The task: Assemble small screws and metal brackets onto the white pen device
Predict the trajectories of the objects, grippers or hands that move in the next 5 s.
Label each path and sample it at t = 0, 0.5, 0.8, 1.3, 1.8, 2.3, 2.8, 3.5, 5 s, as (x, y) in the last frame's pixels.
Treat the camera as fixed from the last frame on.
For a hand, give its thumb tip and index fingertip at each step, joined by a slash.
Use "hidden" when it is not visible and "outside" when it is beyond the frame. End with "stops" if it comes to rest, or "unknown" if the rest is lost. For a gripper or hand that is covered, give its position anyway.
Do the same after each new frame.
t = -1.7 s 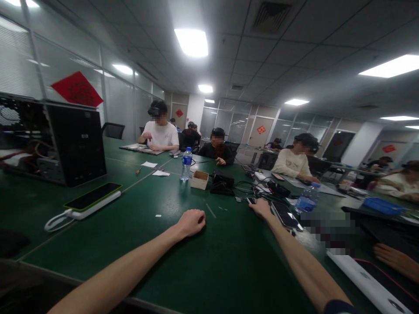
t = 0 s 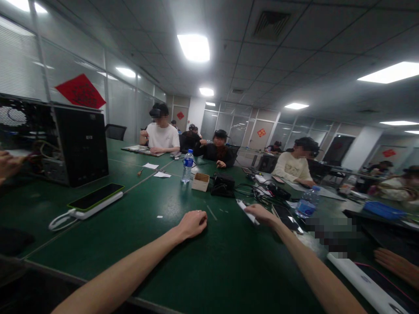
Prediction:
white pen device with black panel: (247, 212) (220, 242) (217, 243) stops
bunch of small metal brackets and fasteners: hidden (245, 201) (245, 201) (245, 201) (245, 201) (245, 201) (245, 201) (242, 199) (240, 224)
right hand: (245, 209)/(248, 213) (213, 238)/(222, 240) (221, 225)/(222, 225) (224, 226)/(222, 226) (248, 203)/(261, 202) (242, 198)/(252, 196) (240, 196)/(248, 194) (244, 200)/(246, 198) (236, 229)/(236, 219)

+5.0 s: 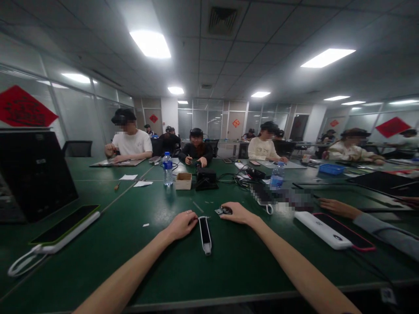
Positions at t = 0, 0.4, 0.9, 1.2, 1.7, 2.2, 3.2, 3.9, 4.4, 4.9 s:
right hand: (222, 217)/(221, 207) (229, 214)/(226, 210) (227, 213)/(226, 209) (230, 210)/(227, 210) (232, 205)/(230, 206) (233, 209)/(231, 210) (236, 214)/(233, 209) (228, 213)/(223, 207) (211, 218)/(205, 214) (213, 217)/(209, 214)

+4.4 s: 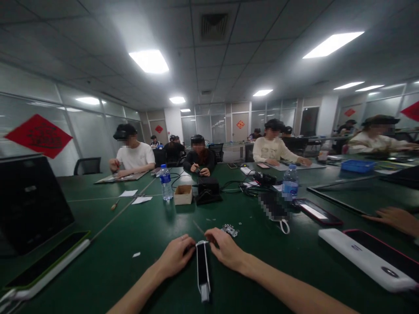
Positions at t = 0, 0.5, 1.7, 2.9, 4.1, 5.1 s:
right hand: (212, 243)/(204, 238) (213, 243)/(209, 239) (212, 248)/(206, 245) (230, 232)/(232, 233) (220, 241)/(220, 241) (213, 251)/(214, 248)

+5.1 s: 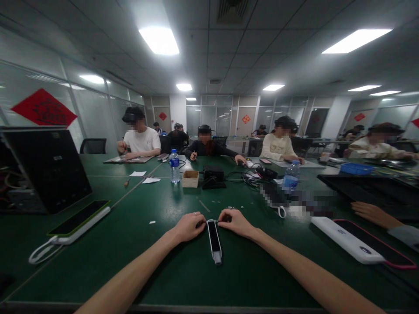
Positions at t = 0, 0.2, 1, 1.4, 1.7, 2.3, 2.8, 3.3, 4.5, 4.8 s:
bunch of small metal brackets and fasteners: (231, 208) (231, 208) (231, 208) (231, 208) (231, 208) (228, 212) (225, 212) (239, 201) (231, 207) (231, 207)
right hand: (218, 223)/(219, 221) (218, 223)/(217, 220) (216, 224)/(215, 220) (221, 214)/(220, 211) (227, 211)/(233, 211) (231, 205)/(232, 208) (226, 207)/(229, 211) (242, 196)/(243, 200) (235, 207)/(234, 208) (235, 205)/(234, 206)

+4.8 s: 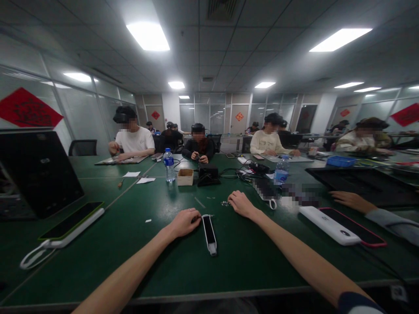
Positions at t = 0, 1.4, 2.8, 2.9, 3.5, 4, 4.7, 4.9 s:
right hand: (229, 201)/(228, 202) (223, 205)/(222, 205) (229, 204)/(227, 204) (229, 204)/(227, 204) (229, 202)/(226, 202) (215, 211)/(210, 213) (215, 213)/(211, 213) (215, 216)/(211, 214)

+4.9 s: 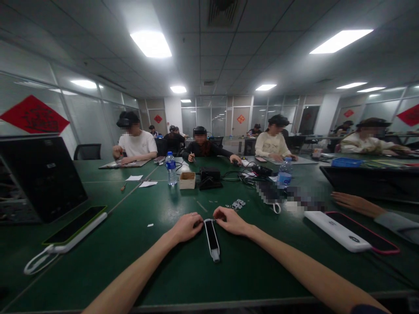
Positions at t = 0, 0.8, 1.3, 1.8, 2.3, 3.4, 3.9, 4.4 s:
right hand: (217, 220)/(214, 218) (214, 223)/(213, 220) (213, 221)/(213, 222) (235, 204)/(232, 203) (235, 208)/(232, 208) (234, 204)/(233, 201) (230, 207)/(229, 203) (230, 206)/(229, 202)

